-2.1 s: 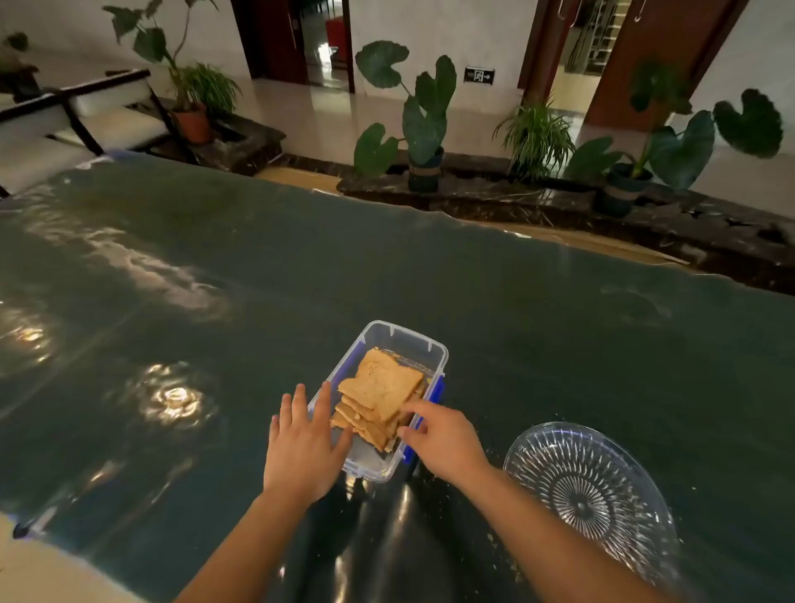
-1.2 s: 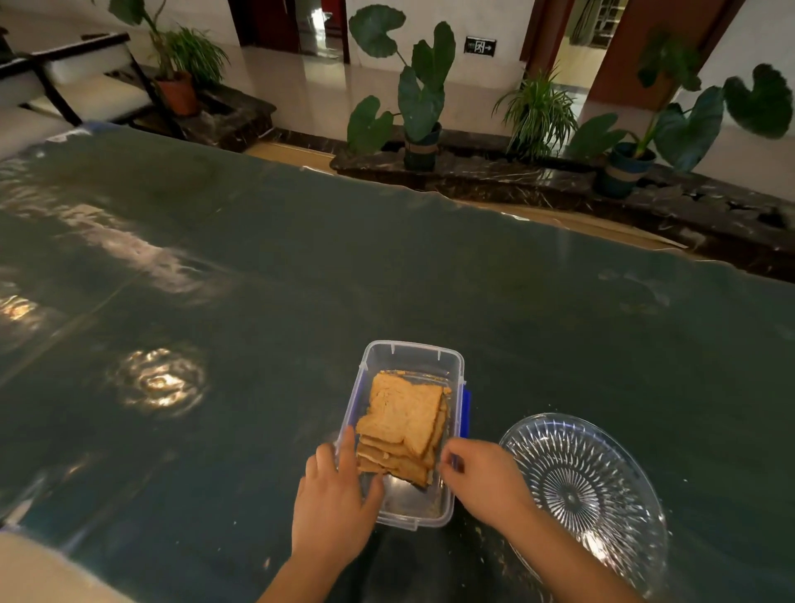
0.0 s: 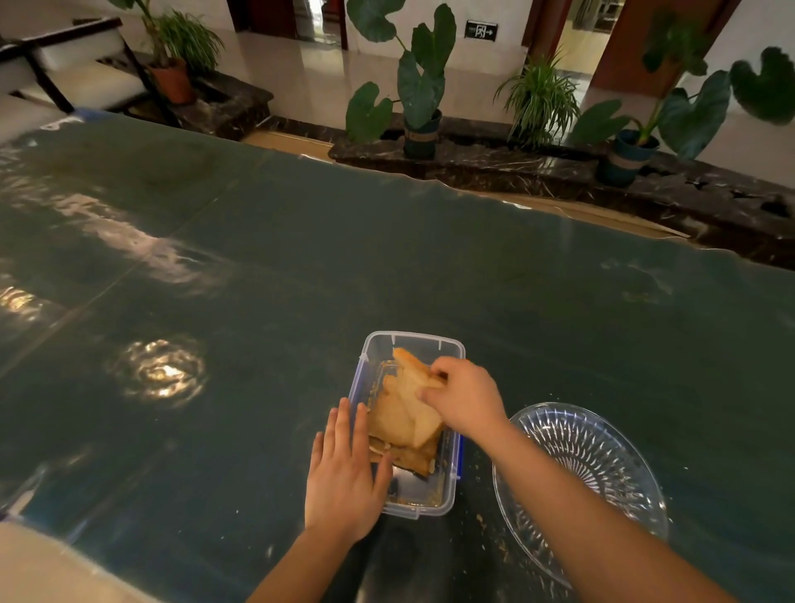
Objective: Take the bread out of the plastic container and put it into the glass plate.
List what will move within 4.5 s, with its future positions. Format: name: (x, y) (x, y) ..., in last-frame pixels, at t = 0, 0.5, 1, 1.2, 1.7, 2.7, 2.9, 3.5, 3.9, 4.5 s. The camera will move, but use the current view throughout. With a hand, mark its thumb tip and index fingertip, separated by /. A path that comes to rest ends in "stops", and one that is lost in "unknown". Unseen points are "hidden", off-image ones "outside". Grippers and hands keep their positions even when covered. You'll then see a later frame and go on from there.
notched bread slice: (419, 395) (593, 455) (433, 411) (422, 393) (561, 474) (526, 462) stops
square bread slice: (391, 420) (391, 420) (391, 420) (391, 420) (391, 420) (390, 417) (391, 417) (439, 410) (584, 448) (585, 488)
darker bread slice: (402, 455) (402, 455) (402, 455) (402, 455) (402, 455) (402, 455) (402, 455) (421, 430) (534, 454) (546, 484)
right hand: (423, 390)/(434, 385) (593, 449)/(598, 433) (437, 403)/(440, 382) (431, 389)/(434, 370) (567, 475)/(571, 454) (399, 431)/(406, 399) (397, 431)/(404, 394) (433, 393)/(443, 374) (566, 430)/(571, 412) (577, 457)/(600, 430)

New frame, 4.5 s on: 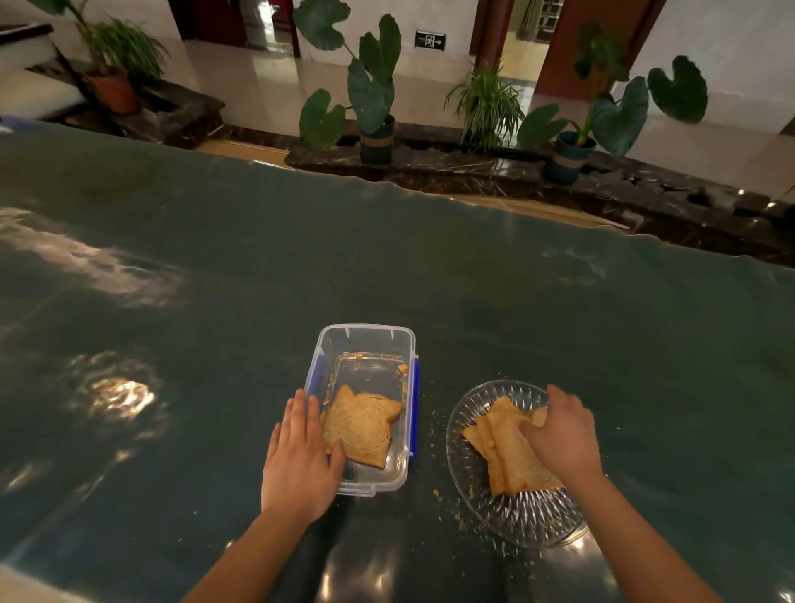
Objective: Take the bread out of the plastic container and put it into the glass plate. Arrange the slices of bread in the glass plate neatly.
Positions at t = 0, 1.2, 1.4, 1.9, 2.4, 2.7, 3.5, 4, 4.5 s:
clear plastic container with blue clips: (361, 408) (361, 408) (361, 408) (363, 406) (363, 409) (345, 397) (335, 388) stops
notched bread slice: (484, 445) (484, 445) (484, 445) (484, 445) (484, 445) (484, 445) (535, 416) (544, 411) (544, 411)
square bread slice: (522, 448) (530, 450) (530, 450) (530, 450) (530, 450) (530, 450) (523, 441) (523, 421) (526, 405)
bread slice with pointed corners: (361, 425) (354, 411) (409, 391) (542, 450) (545, 454) (539, 456) (545, 457) (552, 463) (555, 448)
left hand: (337, 437)/(307, 396) (337, 434)/(311, 393) (339, 435)/(311, 393) (342, 439)/(313, 394) (431, 451)/(412, 395) (376, 451)/(381, 398) (512, 461)/(509, 439) (502, 461)/(507, 426) (521, 440)/(499, 400)
right hand: (521, 425)/(541, 400) (370, 398)/(366, 390) (422, 382)/(422, 369) (546, 447)/(551, 431) (539, 452)/(550, 431) (532, 454)/(545, 434) (535, 444)/(548, 445) (530, 466)/(548, 459) (535, 447)/(552, 436)

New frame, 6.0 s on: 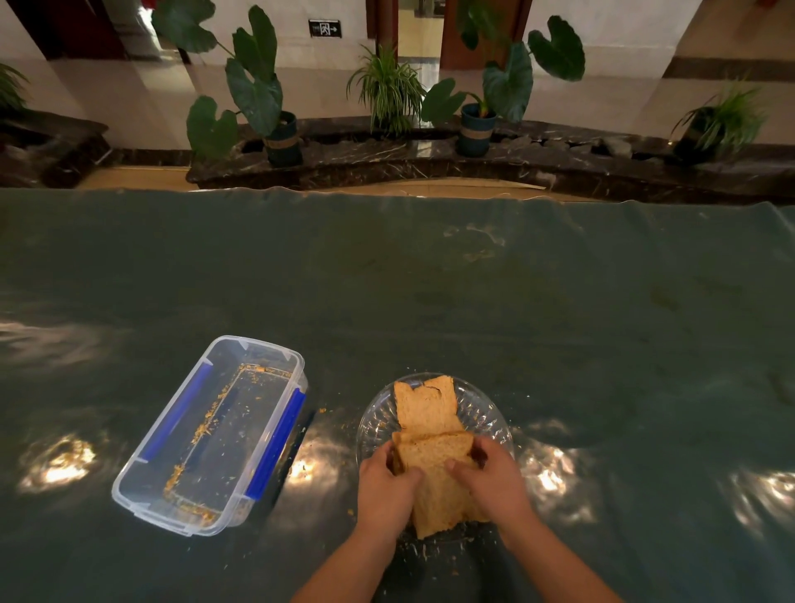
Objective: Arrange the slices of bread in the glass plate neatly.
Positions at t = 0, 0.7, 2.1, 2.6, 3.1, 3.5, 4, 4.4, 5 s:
square bread slice: (401, 444) (407, 469) (413, 471) (411, 462) (409, 467) (404, 457) (401, 447) (403, 456) (403, 445)
bread slice with pointed corners: (441, 481) (452, 488) (450, 492) (452, 490) (448, 481) (446, 477) (442, 464) (445, 465) (469, 440)
left hand: (420, 474)/(401, 442) (402, 474)/(418, 460) (411, 455)/(405, 442) (411, 459)/(418, 447) (408, 465)/(408, 447) (399, 462)/(404, 454) (397, 453)/(414, 466) (396, 445)/(403, 448) (378, 434)/(368, 422)
right hand: (447, 461)/(458, 442) (465, 470)/(469, 451) (466, 472)/(469, 454) (468, 467)/(473, 449) (461, 460)/(466, 441) (458, 452)/(465, 434) (459, 441)/(466, 424) (466, 446)/(473, 449) (485, 432)/(497, 415)

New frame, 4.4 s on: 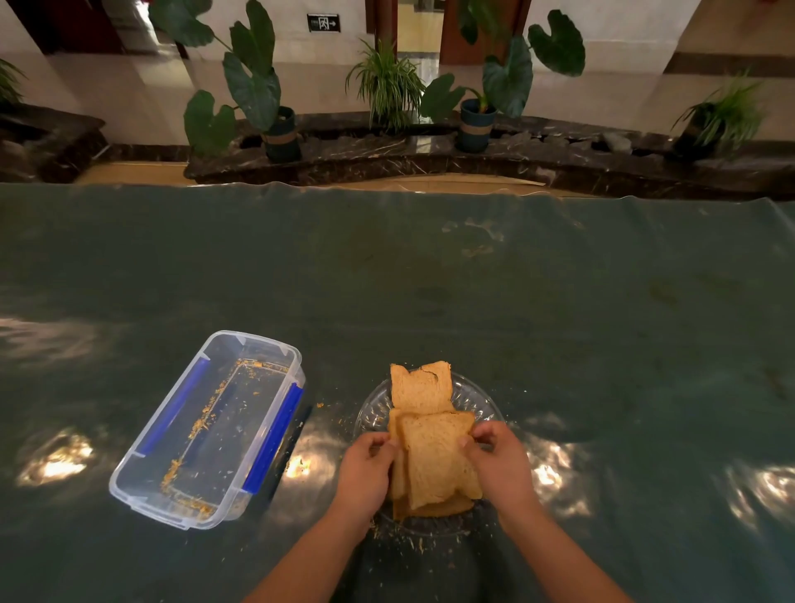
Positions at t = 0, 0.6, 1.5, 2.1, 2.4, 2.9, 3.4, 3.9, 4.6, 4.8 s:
bread slice with pointed corners: (441, 459) (465, 435) (464, 435) (459, 438) (459, 440) stops
left hand: (392, 439)/(399, 442) (374, 428)/(364, 416) (377, 428)/(371, 423) (392, 421)/(393, 383) (392, 415)/(402, 386) (390, 423)/(391, 378) (385, 443)/(377, 391) (391, 482)/(373, 410) (386, 482)/(375, 416) (387, 465)/(388, 420)
right hand: (461, 440)/(469, 443) (480, 426)/(493, 409) (478, 437)/(493, 409) (469, 415)/(457, 395) (461, 409)/(457, 389) (458, 412)/(455, 390) (483, 431)/(488, 404) (490, 468)/(493, 435) (480, 485)/(485, 453) (469, 476)/(470, 455)

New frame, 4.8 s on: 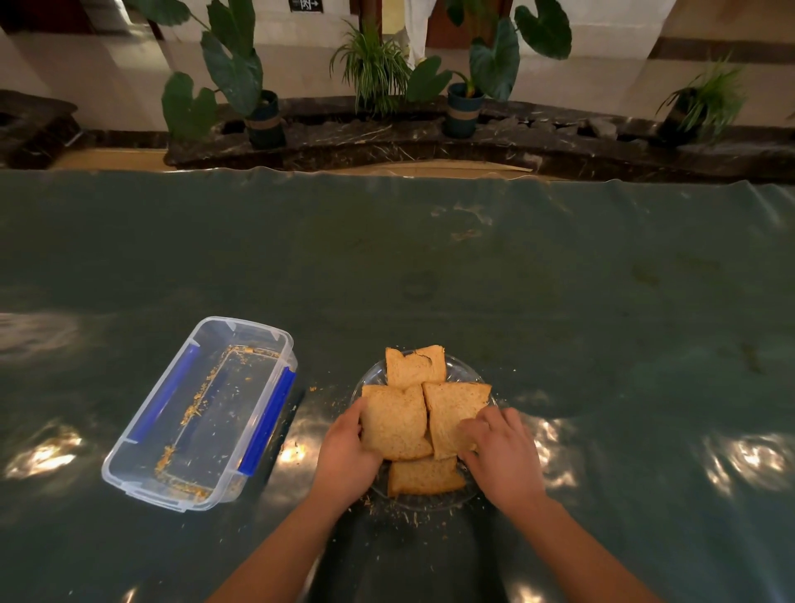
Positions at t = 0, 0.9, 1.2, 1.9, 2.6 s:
left hand: (382, 444)/(381, 400) (366, 460)/(358, 417) (378, 495)/(382, 457) (374, 471)/(366, 432) (366, 459)/(359, 419)
right hand: (461, 453)/(462, 433) (470, 482)/(451, 469) (478, 485)/(461, 471) (485, 473)/(483, 445) (483, 466)/(484, 436)

